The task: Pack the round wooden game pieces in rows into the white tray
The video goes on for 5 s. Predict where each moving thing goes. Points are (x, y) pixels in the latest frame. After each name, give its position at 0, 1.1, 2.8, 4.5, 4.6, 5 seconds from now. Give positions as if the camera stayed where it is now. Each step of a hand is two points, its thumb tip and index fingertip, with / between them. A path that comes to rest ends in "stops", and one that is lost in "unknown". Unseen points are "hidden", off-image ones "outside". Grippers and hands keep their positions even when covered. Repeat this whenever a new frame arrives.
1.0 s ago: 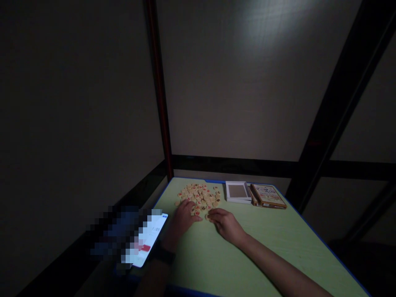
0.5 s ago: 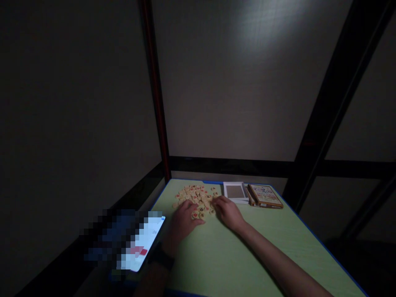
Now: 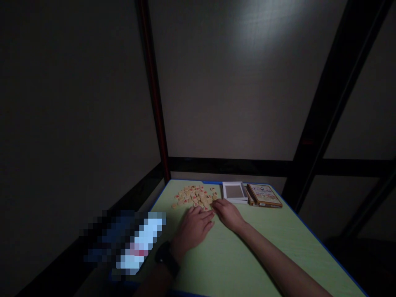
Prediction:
left hand: (213, 222)/(217, 215) (203, 215)/(197, 200) (177, 207)/(184, 202) (189, 206)/(192, 200) (195, 207)/(197, 197) (192, 204)/(193, 197)
right hand: (214, 209)/(211, 209) (217, 200)/(212, 201) (216, 206)/(210, 207) (202, 200)/(199, 201) unknown

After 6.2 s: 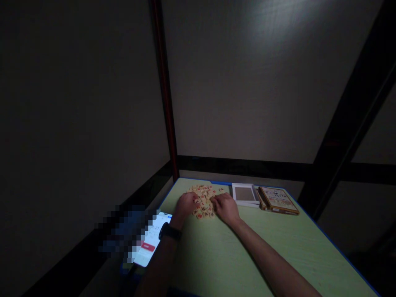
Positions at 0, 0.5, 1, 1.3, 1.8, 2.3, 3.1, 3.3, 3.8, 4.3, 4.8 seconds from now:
left hand: (196, 204)/(198, 200) (196, 204)/(197, 201) (194, 201)/(196, 202) (197, 197)/(198, 200) (186, 198)/(188, 197) (189, 199)/(191, 200) (183, 199)/(186, 199) stops
right hand: (213, 199)/(213, 203) (213, 199)/(212, 204) (213, 201)/(211, 203) (208, 201)/(207, 201) (207, 203)/(205, 201) (213, 203)/(206, 203) (212, 203)/(209, 203) (212, 203)/(209, 203) (216, 202)/(210, 203) (218, 202)/(216, 207) (227, 199)/(224, 203)

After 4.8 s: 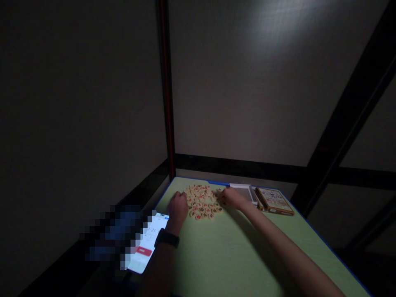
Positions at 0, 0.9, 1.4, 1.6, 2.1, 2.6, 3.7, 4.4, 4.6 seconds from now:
right hand: (225, 199)/(222, 204) (219, 198)/(216, 197) (227, 202)/(222, 202) (230, 202)/(224, 201) (228, 205)/(223, 207) (229, 208)/(225, 208) (220, 199)/(217, 197) (222, 199)/(217, 201) (223, 199)/(218, 202)

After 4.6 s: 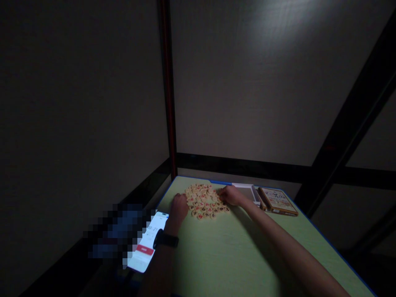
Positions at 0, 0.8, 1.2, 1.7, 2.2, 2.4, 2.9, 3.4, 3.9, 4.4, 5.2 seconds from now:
round wooden game piece: hidden hidden hidden hidden hidden hidden hidden (207, 191) (205, 195) (200, 192) (195, 191)
right hand: (225, 199)/(220, 201) (214, 196)/(212, 194) (221, 196)/(218, 195) (218, 199)/(214, 201) (213, 195)/(206, 188) (211, 196)/(205, 194) (208, 198)/(203, 198) (201, 193)/(202, 190) (206, 192)/(206, 193) (206, 190)/(207, 192) (208, 196)/(206, 198)

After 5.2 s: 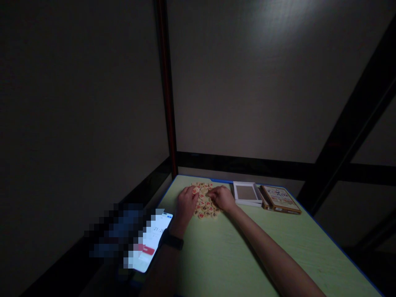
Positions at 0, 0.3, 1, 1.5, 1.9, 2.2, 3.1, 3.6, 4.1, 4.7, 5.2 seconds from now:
left hand: (195, 193)/(197, 188) (200, 194)/(203, 189) (178, 199)/(182, 200) (181, 200)/(188, 198) (179, 199)/(183, 197) (180, 199)/(184, 200) (197, 199)/(200, 200) (200, 196)/(203, 195) (177, 197)/(180, 200) (182, 204)/(183, 207) (193, 212)/(196, 210)
right hand: (209, 194)/(207, 196) (200, 194)/(199, 190) (209, 185)/(212, 182) (193, 205)/(195, 203) (185, 210)/(185, 207) (202, 195)/(200, 195) (205, 192)/(200, 193) (204, 191)/(197, 190) (201, 185)/(197, 185) (205, 187)/(202, 186) (207, 188)/(208, 186)

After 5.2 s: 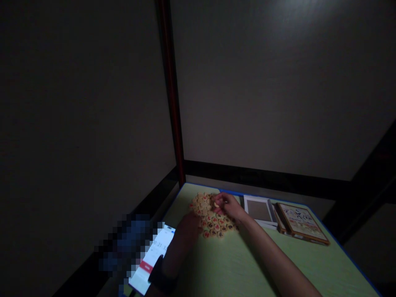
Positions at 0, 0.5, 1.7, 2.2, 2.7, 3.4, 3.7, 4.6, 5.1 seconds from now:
right hand: (214, 201)/(215, 200) (206, 222)/(203, 221) (209, 214)/(204, 216) (213, 212)/(210, 211) (218, 207)/(214, 210) (217, 212)/(213, 216) unknown

